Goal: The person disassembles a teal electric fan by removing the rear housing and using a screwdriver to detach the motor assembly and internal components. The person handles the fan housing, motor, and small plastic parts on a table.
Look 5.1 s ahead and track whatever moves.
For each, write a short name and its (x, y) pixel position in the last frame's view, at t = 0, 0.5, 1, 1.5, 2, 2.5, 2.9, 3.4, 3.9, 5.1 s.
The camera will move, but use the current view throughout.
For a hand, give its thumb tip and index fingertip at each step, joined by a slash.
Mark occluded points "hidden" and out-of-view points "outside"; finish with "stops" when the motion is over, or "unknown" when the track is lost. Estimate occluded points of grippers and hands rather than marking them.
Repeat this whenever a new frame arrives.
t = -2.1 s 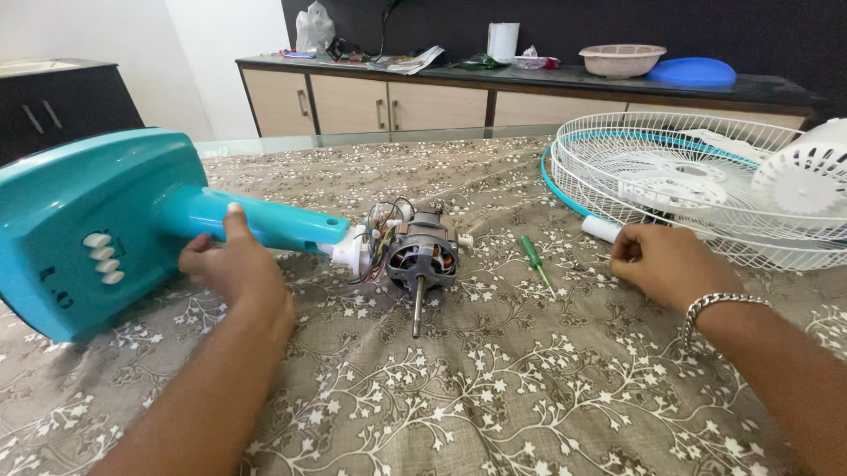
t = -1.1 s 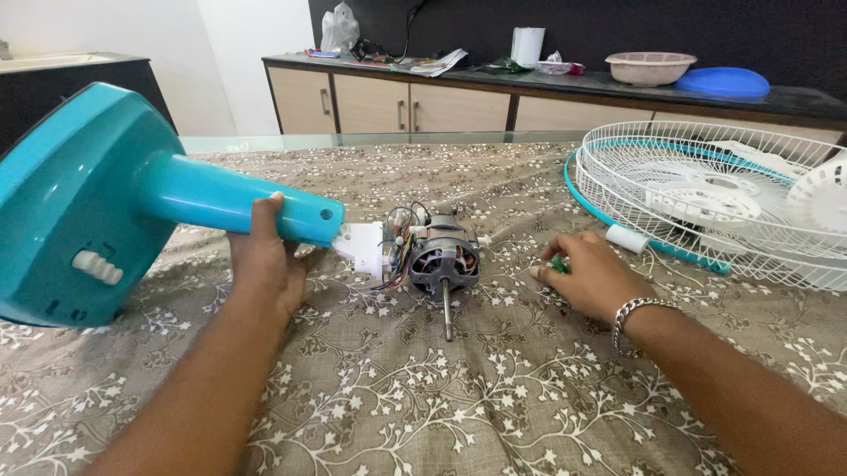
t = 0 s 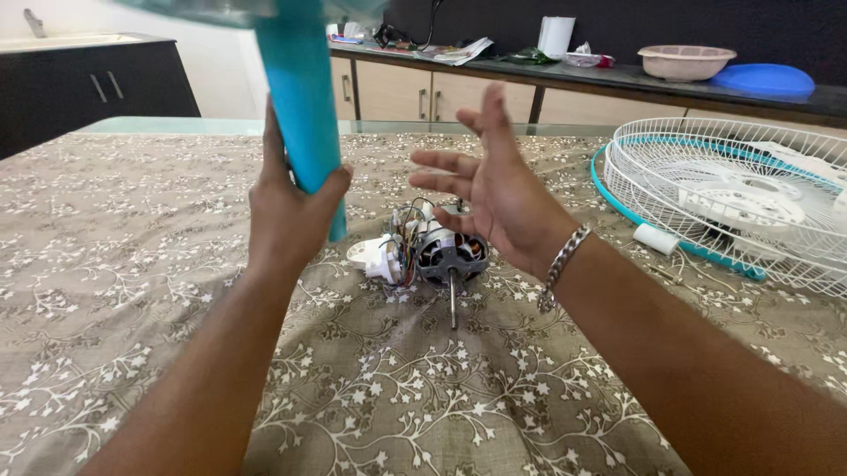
teal fan base with stand: (291, 53) (530, 137) (532, 159) (536, 167) (530, 162) (525, 163) (534, 165) (543, 162) (532, 165) (527, 165)
white knob bolt: hidden (336, 176) (350, 188) (344, 206) (349, 202) (341, 200) (342, 206) (347, 198) (350, 198) hidden
left hand: (340, 180)/(263, 109) (393, 204)/(365, 134) (359, 200)/(345, 164) (363, 219)/(344, 209) (374, 227)/(355, 185) (359, 213)/(332, 229) (367, 215)/(348, 208) (360, 222)/(355, 192) (360, 214)/(336, 182) (361, 194)/(336, 222)
right hand: (501, 89)/(456, 116) (585, 142)/(514, 157) (585, 170)/(524, 180) (579, 179)/(526, 186) (575, 185)/(530, 189) (570, 183)/(525, 188) (584, 178)/(528, 181) (582, 177)/(532, 182) (575, 181)/(528, 186) (572, 181)/(525, 189)

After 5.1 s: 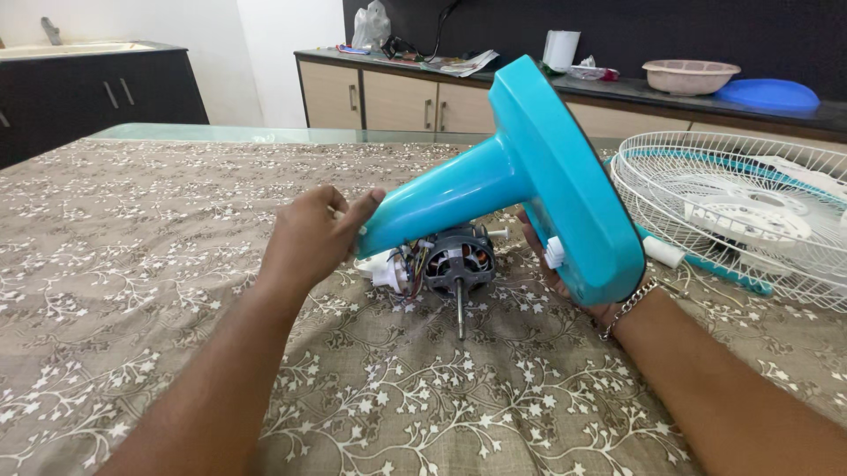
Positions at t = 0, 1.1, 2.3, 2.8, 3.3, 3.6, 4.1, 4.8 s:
teal fan base with stand: (540, 178) (482, 146) (141, 206) (129, 209) (143, 208) stops
white knob bolt: hidden (307, 188) hidden hidden (378, 154) (466, 203) (578, 194) hidden
left hand: (375, 201)/(349, 228) (340, 191)/(320, 193) (251, 189)/(239, 195) (215, 198)/(158, 241) (372, 159)/(385, 153) (462, 214)/(454, 197) (382, 197)/(374, 192) (397, 216)/(391, 212)
right hand: (583, 194)/(536, 200) (566, 149)/(523, 152) (466, 176)/(466, 170) (467, 192)/(464, 190) (466, 193)/(452, 190) (483, 186)/(461, 200) (584, 175)/(566, 189) (627, 255)/(628, 245)

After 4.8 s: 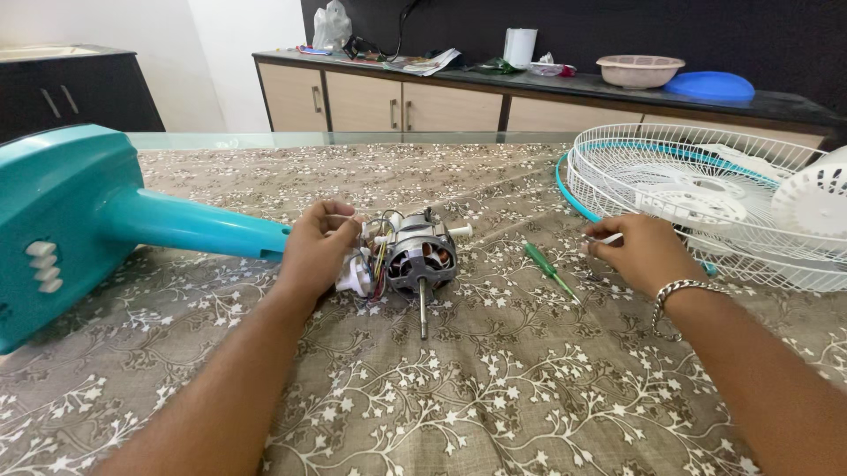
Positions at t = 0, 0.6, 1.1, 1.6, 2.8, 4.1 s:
fan motor assembly with white bracket: (412, 254) (412, 254) (403, 256) (414, 254) (411, 189) (393, 250)
green screwdriver: (549, 270) (549, 270) (549, 270) (549, 270) (549, 270) (519, 216)
left hand: (358, 222)/(352, 218) (364, 269)/(356, 226) (375, 317)/(355, 243) (386, 300)/(382, 225) (448, 234)/(437, 203) (384, 298)/(401, 216)
right hand: (586, 249)/(586, 239) (532, 240)/(542, 232) (444, 246)/(457, 235) (426, 262)/(445, 256) (452, 235)/(433, 217) (518, 221)/(520, 237)

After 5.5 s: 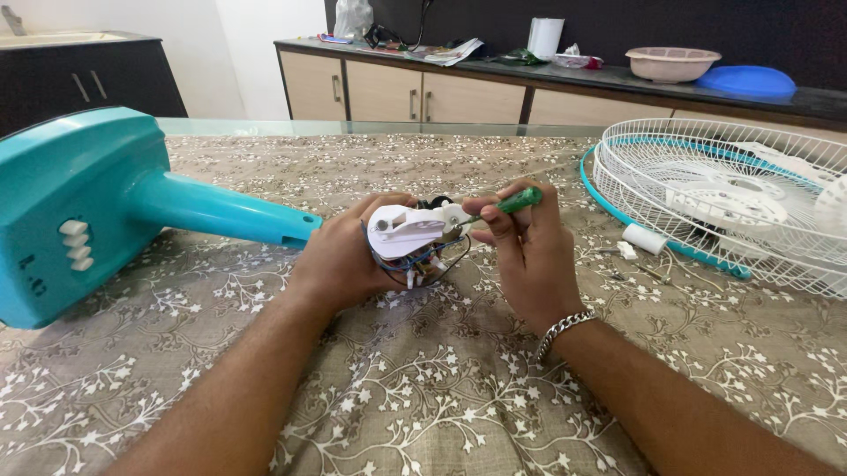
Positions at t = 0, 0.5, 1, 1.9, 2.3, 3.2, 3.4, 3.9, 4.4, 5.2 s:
fan motor assembly with white bracket: (416, 242) (414, 241) (410, 237) (414, 224) (407, 219) (409, 228) stops
green screwdriver: (503, 208) (502, 210) (468, 214) (478, 166) (476, 184) (480, 182) (480, 188) (475, 194) (492, 184) (512, 175)
left hand: (420, 281)/(411, 205) (415, 287)/(410, 205) (416, 282)/(412, 203) (408, 270)/(397, 208) (405, 264)/(393, 207) (416, 272)/(407, 195) (414, 271)/(405, 198) (412, 276)/(403, 198) (415, 272)/(409, 199) (413, 273)/(409, 201)
right hand: (490, 209)/(501, 196) (488, 211)/(497, 197) (463, 229)/(464, 186) (475, 163)/(486, 128) (466, 185)/(474, 155) (475, 187)/(493, 146) (472, 195)/(491, 163) (464, 198)/(471, 168) (490, 183)/(504, 154) (499, 176)/(493, 173)

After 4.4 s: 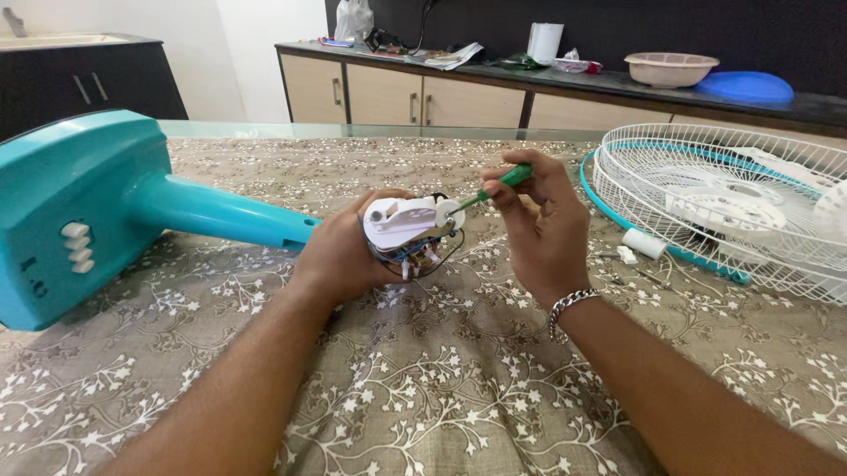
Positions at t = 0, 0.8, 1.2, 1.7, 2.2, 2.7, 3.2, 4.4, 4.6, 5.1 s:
fan motor assembly with white bracket: (412, 234) (413, 235) (414, 239) (413, 238) (414, 238) (415, 239) (417, 238) (440, 233) (440, 238) (425, 224)
green screwdriver: (495, 188) (515, 179) (491, 219) (473, 234) (478, 234) (526, 201) (601, 232) (517, 240) (516, 241) (511, 245)
left hand: (416, 274)/(411, 202) (414, 276)/(411, 204) (416, 270)/(414, 201) (418, 272)/(413, 202) (416, 272)/(413, 204) (415, 272)/(414, 203) (420, 275)/(414, 200) (430, 267)/(449, 225) (432, 263)/(457, 211) (385, 239)/(370, 180)
right hand: (492, 186)/(506, 157) (501, 179)/(495, 176) (451, 238)/(461, 222) (468, 236)/(459, 224) (459, 244)/(456, 223) (498, 207)/(493, 193) (583, 253)/(593, 257) (497, 214)/(472, 229) (500, 204)/(477, 231) (487, 219)/(472, 222)

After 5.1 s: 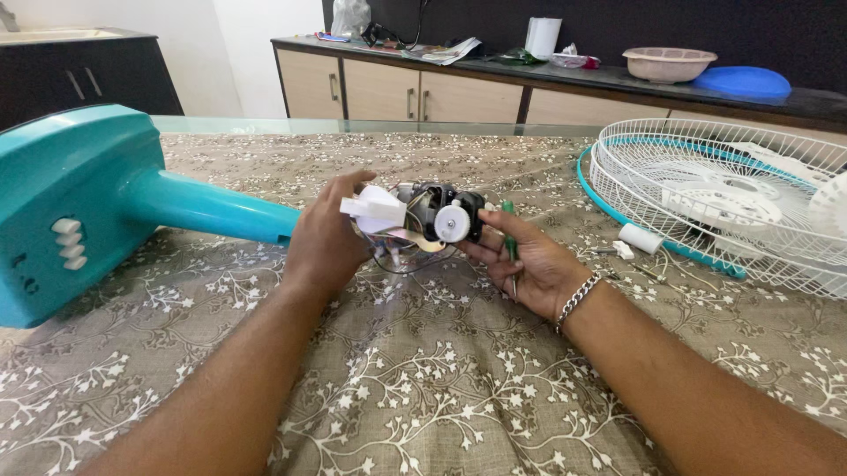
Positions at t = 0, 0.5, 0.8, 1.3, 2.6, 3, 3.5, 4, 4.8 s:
fan motor assembly with white bracket: (423, 219) (431, 216) (438, 212) (429, 220) (420, 211) (409, 197) (409, 198) (413, 201) (418, 210)
green screwdriver: (510, 241) (516, 232) (516, 231) (490, 219) (475, 213) (450, 224) (448, 234) stops
left hand: (383, 235)/(368, 175) (364, 238)/(360, 211) (376, 242)/(361, 187) (434, 266)/(427, 198) (411, 252)/(409, 193) (403, 234)/(390, 175) (401, 233)/(388, 177) (403, 238)/(394, 179) (407, 244)/(403, 189)
right hand: (486, 214)/(471, 218) (471, 222)/(475, 225) (465, 226)/(481, 212) (467, 208)/(463, 216) (494, 189)/(470, 215) (436, 234)/(445, 226) (431, 236)/(442, 230) (431, 237)/(442, 230) (445, 214)/(443, 259)

